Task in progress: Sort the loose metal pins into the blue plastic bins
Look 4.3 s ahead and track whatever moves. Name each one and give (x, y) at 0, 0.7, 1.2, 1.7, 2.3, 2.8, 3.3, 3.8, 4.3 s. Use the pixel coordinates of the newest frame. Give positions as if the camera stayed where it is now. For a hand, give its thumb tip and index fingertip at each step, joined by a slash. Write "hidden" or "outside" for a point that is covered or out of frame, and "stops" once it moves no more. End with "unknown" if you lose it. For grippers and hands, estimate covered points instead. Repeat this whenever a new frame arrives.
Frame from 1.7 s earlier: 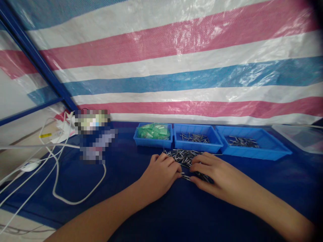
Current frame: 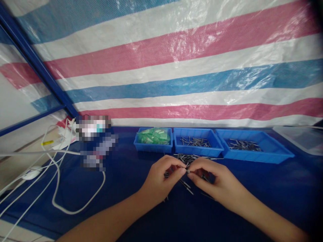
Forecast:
thin metal pin: hidden hidden hidden (185, 170) (189, 177) (194, 164) (234, 141) hidden hidden
left hand: (184, 171)/(185, 170) (193, 199)/(191, 186) (187, 181)/(185, 180) (179, 171)/(185, 172) (191, 184)/(190, 182) (188, 179)/(186, 169) (185, 186)/(184, 179) (181, 179)/(182, 173) (181, 180)/(181, 178)
right hand: (191, 175)/(189, 176) (242, 139)/(246, 136) (192, 184)/(190, 179) (192, 178)/(186, 176) (194, 182)/(193, 181) (202, 169)/(199, 168) (242, 140)/(243, 139) (197, 171)/(193, 169) (194, 177)/(189, 177)

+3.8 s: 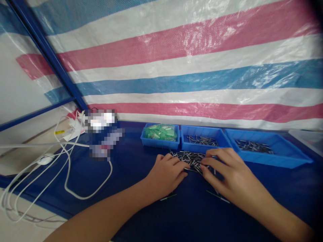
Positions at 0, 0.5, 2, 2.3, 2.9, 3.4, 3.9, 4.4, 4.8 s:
thin metal pin: hidden (192, 175) (195, 168) (241, 140) hidden hidden hidden hidden hidden
thin metal pin: hidden hidden hidden hidden hidden (190, 166) (191, 164) (196, 165) (198, 163)
left hand: (187, 175)/(188, 169) (188, 176)/(186, 174) (193, 171)/(189, 168) (193, 181)/(191, 166) (187, 175)/(186, 173) (191, 171)/(195, 161) (196, 171)/(191, 157) (195, 166)/(195, 165) (191, 166)/(194, 164)
right hand: (204, 168)/(201, 166) (201, 173)/(195, 173) (202, 170)/(198, 171) (242, 142)/(243, 143) (219, 153)/(219, 155) (200, 173)/(193, 170) (199, 172)/(197, 177) (199, 169)/(195, 171) (204, 166)/(205, 173)

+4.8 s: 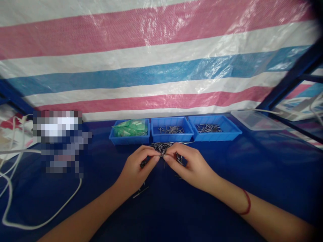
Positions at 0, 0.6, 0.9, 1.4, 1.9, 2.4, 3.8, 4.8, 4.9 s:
pile of loose metal pins: (163, 149) (163, 149) (163, 149) (166, 158) (164, 157) (163, 165) stops
left hand: (157, 159)/(160, 157) (140, 197)/(137, 156) (150, 187)/(147, 157) (164, 169)/(166, 151) (171, 161)/(166, 143) (162, 152)/(158, 143) (158, 149)/(162, 149) (178, 182)/(179, 179) (177, 180)/(177, 179)
right hand: (166, 157)/(168, 163) (199, 132)/(198, 131) (185, 181)/(182, 170) (184, 163)/(173, 160) (178, 155)/(172, 154) (164, 153)/(164, 152) (165, 154)/(164, 152) (192, 128)/(191, 123) (183, 139)/(180, 135)

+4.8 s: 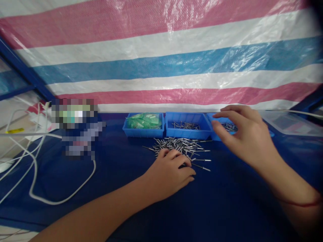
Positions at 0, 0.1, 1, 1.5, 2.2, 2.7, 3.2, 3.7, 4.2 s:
thin metal pin: hidden hidden (184, 145) (185, 148) (225, 115) hidden hidden hidden hidden
left hand: (194, 179)/(194, 176) (193, 177)/(192, 176) (180, 149)/(180, 149) (184, 152)/(184, 153) (190, 170)/(190, 158) (186, 163)/(183, 161) (175, 145)/(177, 147) (185, 155)/(184, 154) (186, 154)/(186, 153)
right hand: (215, 123)/(214, 118) (204, 134)/(200, 130) (190, 149)/(188, 147) (191, 151)/(190, 150) (225, 119)/(228, 121) (194, 141)/(193, 144) (182, 152)/(180, 156) (184, 150)/(183, 149) (185, 154)/(184, 154)

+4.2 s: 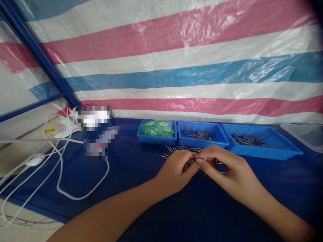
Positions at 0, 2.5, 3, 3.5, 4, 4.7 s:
left hand: (201, 164)/(201, 163) (182, 155)/(188, 155) (186, 162)/(184, 159) (183, 158)/(181, 159) (184, 159)/(185, 158) (194, 159)/(193, 158)

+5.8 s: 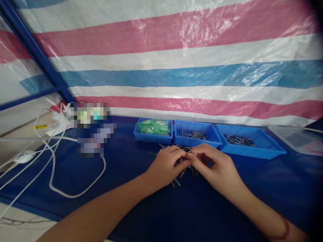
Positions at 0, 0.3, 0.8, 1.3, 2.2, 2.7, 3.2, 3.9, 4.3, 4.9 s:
thin metal pin: (188, 155) (191, 150) (219, 126) hidden hidden hidden hidden hidden hidden hidden
left hand: (192, 162)/(187, 165) (188, 154)/(185, 155) (189, 159)/(188, 158) (191, 171)/(191, 171) (189, 156)/(189, 157) (193, 158)/(194, 161) (188, 154)/(187, 153) (191, 171)/(190, 172) (187, 164)/(185, 165) (188, 153)/(193, 154)
right hand: (191, 156)/(190, 159) (195, 153)/(192, 153) (223, 133)/(223, 134) (215, 137)/(215, 134) (195, 155)/(193, 156) (195, 154)/(196, 156) (194, 155)/(192, 156) (221, 137)/(221, 137) (197, 154)/(197, 156) (185, 166)/(182, 163)

